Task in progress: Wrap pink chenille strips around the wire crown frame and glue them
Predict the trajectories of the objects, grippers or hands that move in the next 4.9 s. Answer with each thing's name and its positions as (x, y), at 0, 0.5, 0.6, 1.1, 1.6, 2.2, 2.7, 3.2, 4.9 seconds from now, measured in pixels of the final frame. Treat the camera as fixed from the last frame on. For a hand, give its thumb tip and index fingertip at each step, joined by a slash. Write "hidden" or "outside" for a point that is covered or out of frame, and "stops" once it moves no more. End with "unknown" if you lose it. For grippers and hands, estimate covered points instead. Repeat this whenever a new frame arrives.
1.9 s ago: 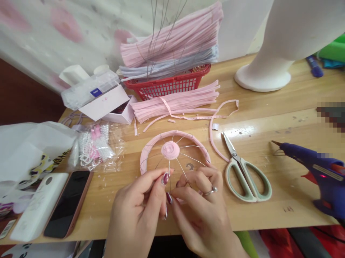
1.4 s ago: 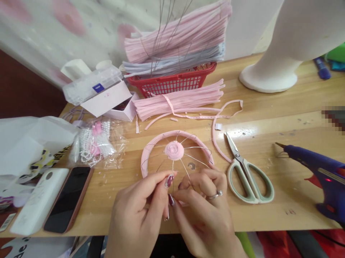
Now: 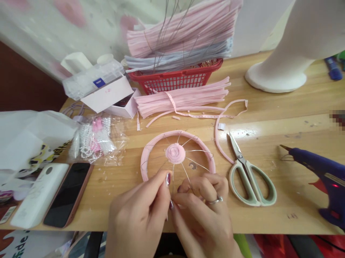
left hand: (161, 179)/(171, 177) (132, 184)/(140, 187) (133, 190)/(146, 190) outside unknown
right hand: (179, 198)/(174, 205) (189, 187)/(180, 187) (198, 198)/(193, 195) outside unknown

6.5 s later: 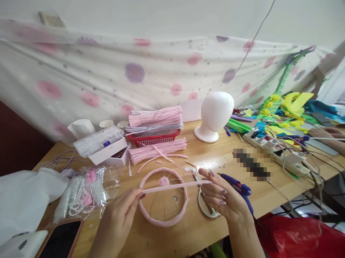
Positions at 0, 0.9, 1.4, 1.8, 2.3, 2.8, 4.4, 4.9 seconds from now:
long pink chenille strip: (181, 186) (192, 165) (188, 179) (186, 175) (184, 171) (193, 172) hidden (225, 192)
left hand: (138, 195)/(146, 195) (158, 202)/(158, 218) (135, 205)/(141, 223) unknown
right hand: (211, 175)/(206, 175) (172, 168)/(169, 194) (204, 155)/(208, 177) (231, 148)/(238, 166) (168, 173)/(158, 180) (192, 163)/(192, 181) unknown

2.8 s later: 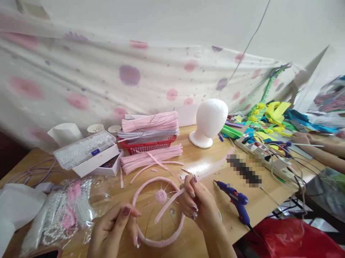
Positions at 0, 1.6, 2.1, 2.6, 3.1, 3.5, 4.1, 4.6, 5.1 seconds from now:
long pink chenille strip: (192, 183) hidden (235, 222) outside outside outside outside outside outside

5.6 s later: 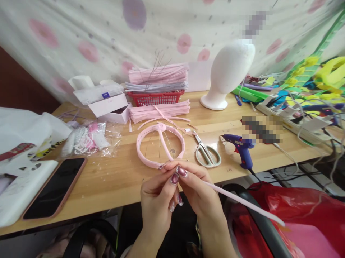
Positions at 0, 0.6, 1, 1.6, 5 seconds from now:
long pink chenille strip: (205, 183) (206, 191) (210, 190) (211, 189) (201, 157)
left hand: (177, 173)/(178, 170) (176, 181)/(177, 211) (177, 180)/(182, 203) (180, 179)/(186, 191) (141, 151)/(145, 147)
right hand: (178, 169)/(166, 168) (179, 173)/(171, 167) (182, 171)/(173, 169) (182, 171)/(173, 170) (197, 158)/(189, 166)

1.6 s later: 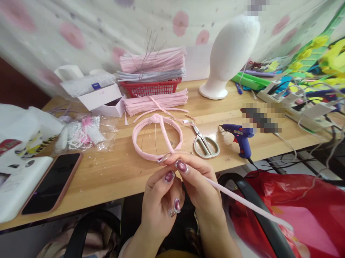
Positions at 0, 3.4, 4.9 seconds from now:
long pink chenille strip: (208, 181) (198, 147) (190, 153)
left hand: (175, 172)/(181, 184) (135, 144)/(140, 140) (138, 146)/(143, 146)
right hand: (178, 163)/(168, 162) (194, 149)/(186, 157) (175, 147)/(179, 172)

